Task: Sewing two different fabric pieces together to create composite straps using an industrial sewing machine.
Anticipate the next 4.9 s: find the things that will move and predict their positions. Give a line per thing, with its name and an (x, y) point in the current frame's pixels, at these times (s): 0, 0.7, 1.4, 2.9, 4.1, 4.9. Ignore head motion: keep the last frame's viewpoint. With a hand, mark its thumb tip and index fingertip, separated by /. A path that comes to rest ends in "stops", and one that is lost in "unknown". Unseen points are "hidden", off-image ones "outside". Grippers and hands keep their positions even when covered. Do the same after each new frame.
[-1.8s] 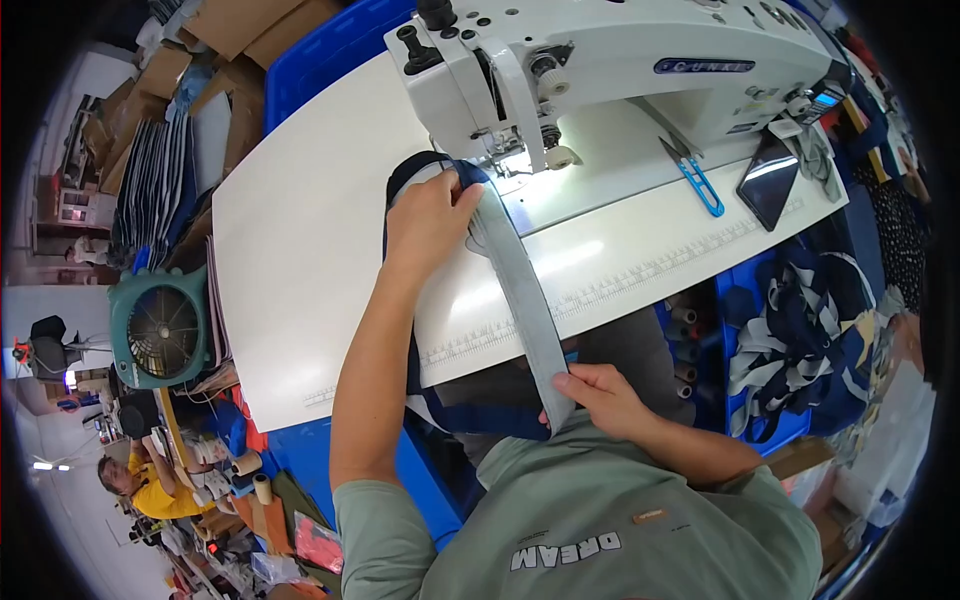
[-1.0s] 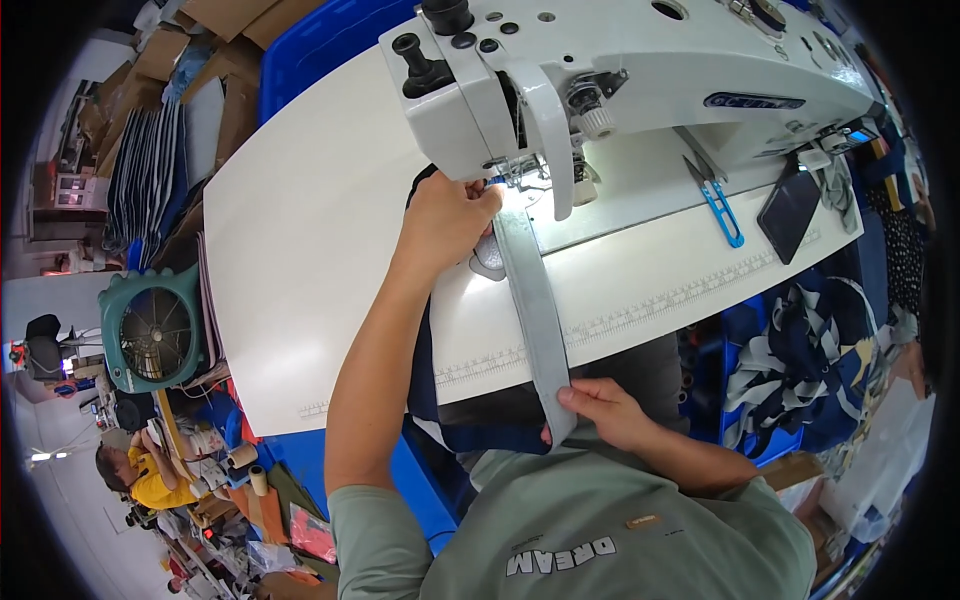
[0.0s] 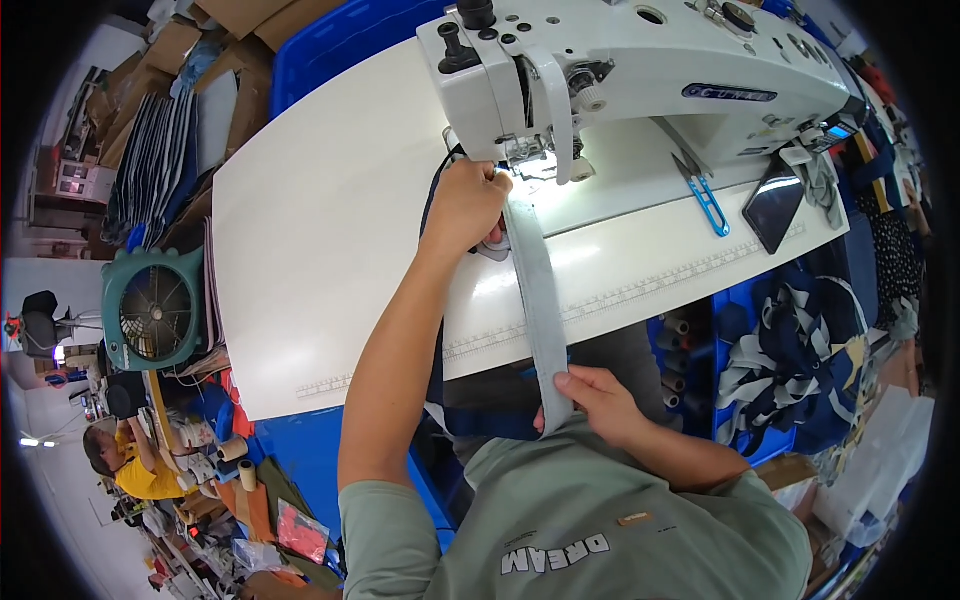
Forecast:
left hand: (504, 180)/(499, 204) (498, 167)/(497, 187) (492, 164)/(496, 170) (536, 254)/(517, 278) (520, 249)/(503, 268) (529, 236)/(511, 264)
right hand: (559, 375)/(539, 396) (563, 358)/(540, 378) (560, 352)/(538, 375) (558, 370)/(540, 389) (551, 399)/(535, 412) (559, 383)/(540, 415)

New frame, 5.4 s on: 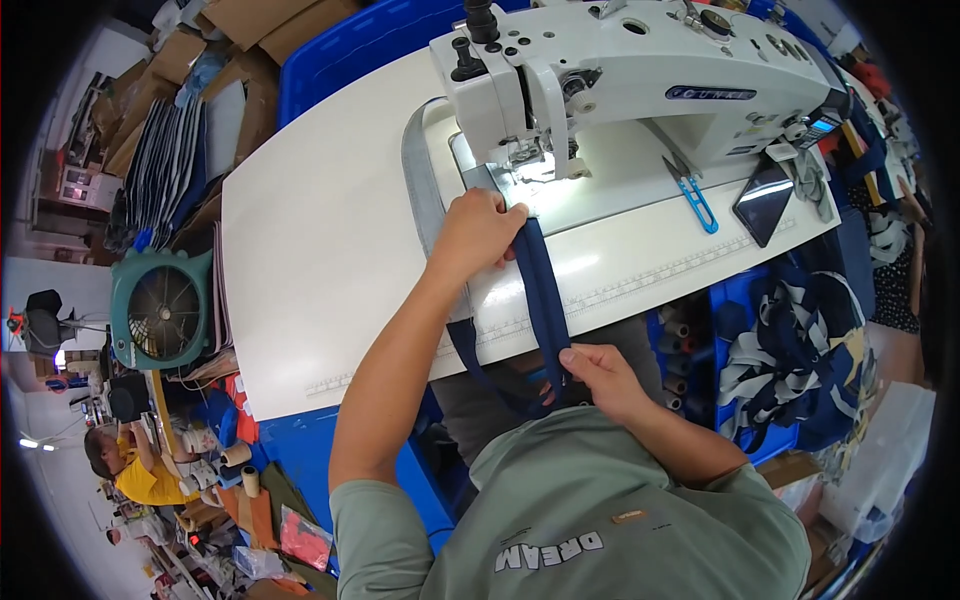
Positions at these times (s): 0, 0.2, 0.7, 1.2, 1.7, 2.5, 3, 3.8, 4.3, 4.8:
navy and gray fabric strap loop: (530, 252) (531, 243) (511, 263) (383, 205) hidden hidden hidden hidden hidden hidden
navy and gray fabric strap loop: hidden hidden hidden hidden hidden hidden hidden (883, 309) (896, 375) (726, 466)
left hand: (522, 207)/(506, 235) (521, 198)/(505, 226) (494, 188)/(483, 203) (366, 149)/(362, 160) (480, 560)/(485, 594) (406, 460)/(417, 456) outside (629, 361)/(647, 327) (822, 364)/(854, 283) (772, 423)/(780, 327)
right hand: (564, 352)/(548, 379) (567, 346)/(548, 371) (553, 349)/(549, 375) (602, 248)/(599, 256) (609, 247)/(603, 257) (579, 349)/(588, 342) (797, 401)/(797, 401) unknown

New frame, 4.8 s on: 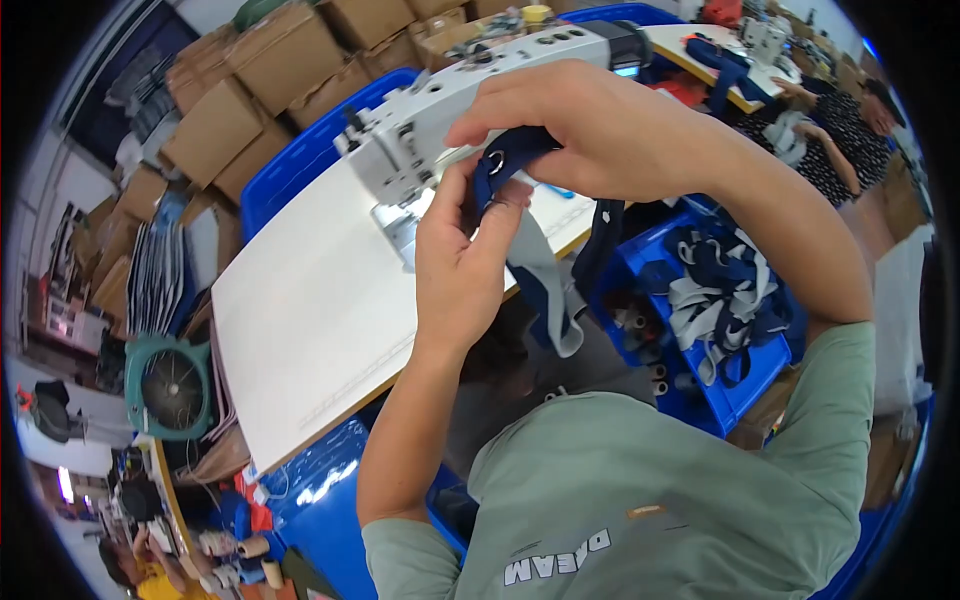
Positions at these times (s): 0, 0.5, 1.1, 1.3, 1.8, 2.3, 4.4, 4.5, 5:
navy and gray fabric strap loop: (537, 247) (411, 295) (392, 325) (375, 363) (297, 390) (280, 386) (268, 517) (272, 523) (351, 425)
left hand: (516, 189)/(505, 159) (361, 232)/(327, 204) (369, 346)/(406, 350) (298, 408)/(353, 431) (114, 443)/(98, 403) (56, 334)/(50, 275) (180, 519)/(181, 478) (182, 530)/(182, 491) (275, 425)/(299, 406)
right hand: (538, 158)/(472, 136) (349, 221)/(308, 218) (400, 269)/(408, 279) (406, 325)/(457, 341) (403, 276)/(388, 301) (434, 265)/(420, 271) (324, 546)/(354, 529) (333, 549)/(362, 529) (403, 427)/(418, 435)

